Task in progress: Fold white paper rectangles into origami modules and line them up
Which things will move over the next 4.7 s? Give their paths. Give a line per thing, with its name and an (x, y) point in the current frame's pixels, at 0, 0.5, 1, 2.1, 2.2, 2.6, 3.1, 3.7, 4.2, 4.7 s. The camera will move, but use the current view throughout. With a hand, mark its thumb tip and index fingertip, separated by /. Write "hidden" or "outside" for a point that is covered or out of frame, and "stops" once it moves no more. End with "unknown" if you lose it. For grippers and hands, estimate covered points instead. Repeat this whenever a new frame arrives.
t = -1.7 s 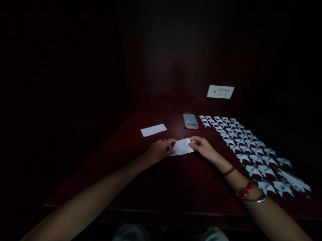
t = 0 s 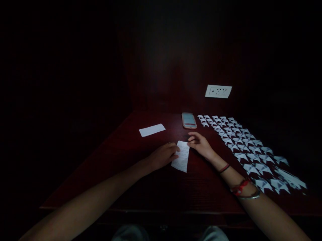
left hand: (179, 157)/(180, 152) (179, 155)/(179, 139) (178, 156)/(181, 141) (174, 151)/(178, 142) (173, 151)/(178, 144) (175, 150)/(177, 146) (172, 149)/(175, 148) stops
right hand: (188, 144)/(188, 135) (186, 147)/(186, 137) (184, 150)/(183, 139) (180, 153)/(178, 143) (181, 152)/(178, 147) (182, 153)/(177, 150) (180, 152)/(177, 148) (181, 149)/(179, 145) (181, 151)/(178, 145) (183, 149)/(178, 147)

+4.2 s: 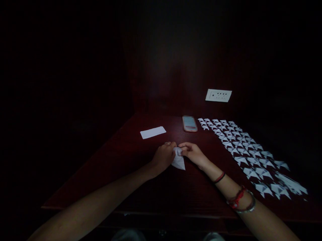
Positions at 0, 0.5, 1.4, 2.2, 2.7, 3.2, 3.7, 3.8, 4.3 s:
creased white origami paper: (179, 159) (179, 157) (177, 157) (176, 152) (176, 147) (177, 149) (178, 148) (178, 148) (181, 143)
left hand: (174, 151)/(176, 150) (174, 150)/(176, 149) (176, 149)/(175, 149) (174, 150)/(175, 146) (177, 150)/(177, 147) (176, 147)/(180, 146) (177, 147)/(180, 147) stops

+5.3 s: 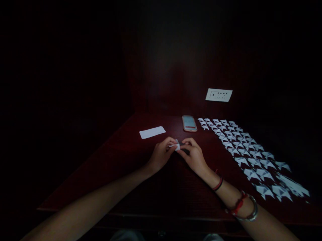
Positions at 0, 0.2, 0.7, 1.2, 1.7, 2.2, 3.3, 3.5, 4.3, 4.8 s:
creased white origami paper: (176, 145) (175, 146) (176, 146) (175, 146) (176, 144) (175, 147) (179, 151) (180, 152) (182, 153) (181, 151)
left hand: (177, 146)/(178, 145) (177, 147)/(178, 145) (176, 147)/(177, 145) (177, 149)/(178, 145) (168, 146)/(175, 144) (168, 146)/(175, 145) (172, 148)/(180, 146) (173, 149)/(180, 147) (179, 150)/(178, 147) (179, 150)/(181, 146)
right hand: (180, 150)/(178, 149) (180, 150)/(178, 150) (179, 151)/(178, 151) (181, 150)/(179, 151) (184, 147)/(180, 147) (185, 148)/(179, 145) (185, 146)/(181, 147) stops

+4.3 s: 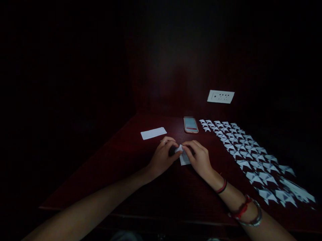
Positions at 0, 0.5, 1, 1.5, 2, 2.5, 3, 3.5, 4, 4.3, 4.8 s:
creased white origami paper: (183, 155) (182, 152) (181, 155) (180, 157) (181, 158) (177, 155) (181, 159) (181, 162) (179, 163) (179, 159) (181, 158)
left hand: (181, 151)/(180, 148) (180, 151)/(182, 147) (178, 148)/(179, 148) (180, 150)/(181, 150) (179, 149)/(179, 149) (176, 148)/(174, 145) (178, 152)/(177, 152) (179, 154)/(178, 155) (180, 155)/(179, 156) (178, 152)/(176, 154) (178, 152)/(176, 154)
right hand: (186, 148)/(182, 146) (185, 147)/(181, 144) (185, 147)/(181, 144) (184, 148)/(182, 150) (185, 147)/(182, 151) (184, 150)/(181, 147) (183, 151)/(181, 153) stops

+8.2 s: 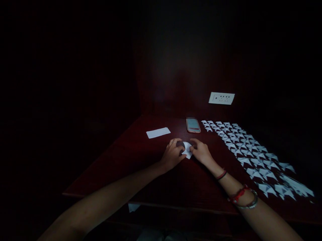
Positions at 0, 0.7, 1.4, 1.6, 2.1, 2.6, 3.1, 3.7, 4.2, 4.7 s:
left hand: (186, 155)/(185, 151) (186, 155)/(186, 150) (186, 155)/(186, 142) (186, 155)/(187, 148) (187, 155)/(189, 148) (187, 156)/(188, 149) (187, 156)/(187, 150) (185, 154)/(184, 148) (184, 147)/(185, 147) (183, 146)/(185, 145)
right hand: (192, 148)/(190, 140) (192, 149)/(189, 145) (191, 148)/(186, 147) (192, 149)/(188, 147) (190, 149)/(188, 148) (190, 149)/(187, 146) (191, 148)/(187, 149) (191, 148)/(190, 147) (189, 146)/(187, 145) (188, 145)/(186, 145)

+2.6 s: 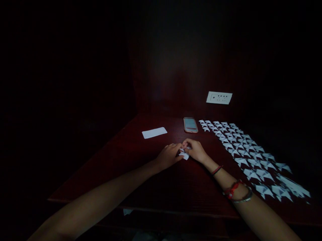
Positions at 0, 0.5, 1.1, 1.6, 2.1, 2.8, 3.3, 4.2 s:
creased white origami paper: (184, 154) (185, 154) (184, 152) (182, 147) (181, 146) (180, 147) stops
left hand: (183, 156)/(184, 150) (183, 156)/(184, 150) (181, 155)/(180, 148) (180, 147)/(181, 148) (179, 147)/(181, 146) stops

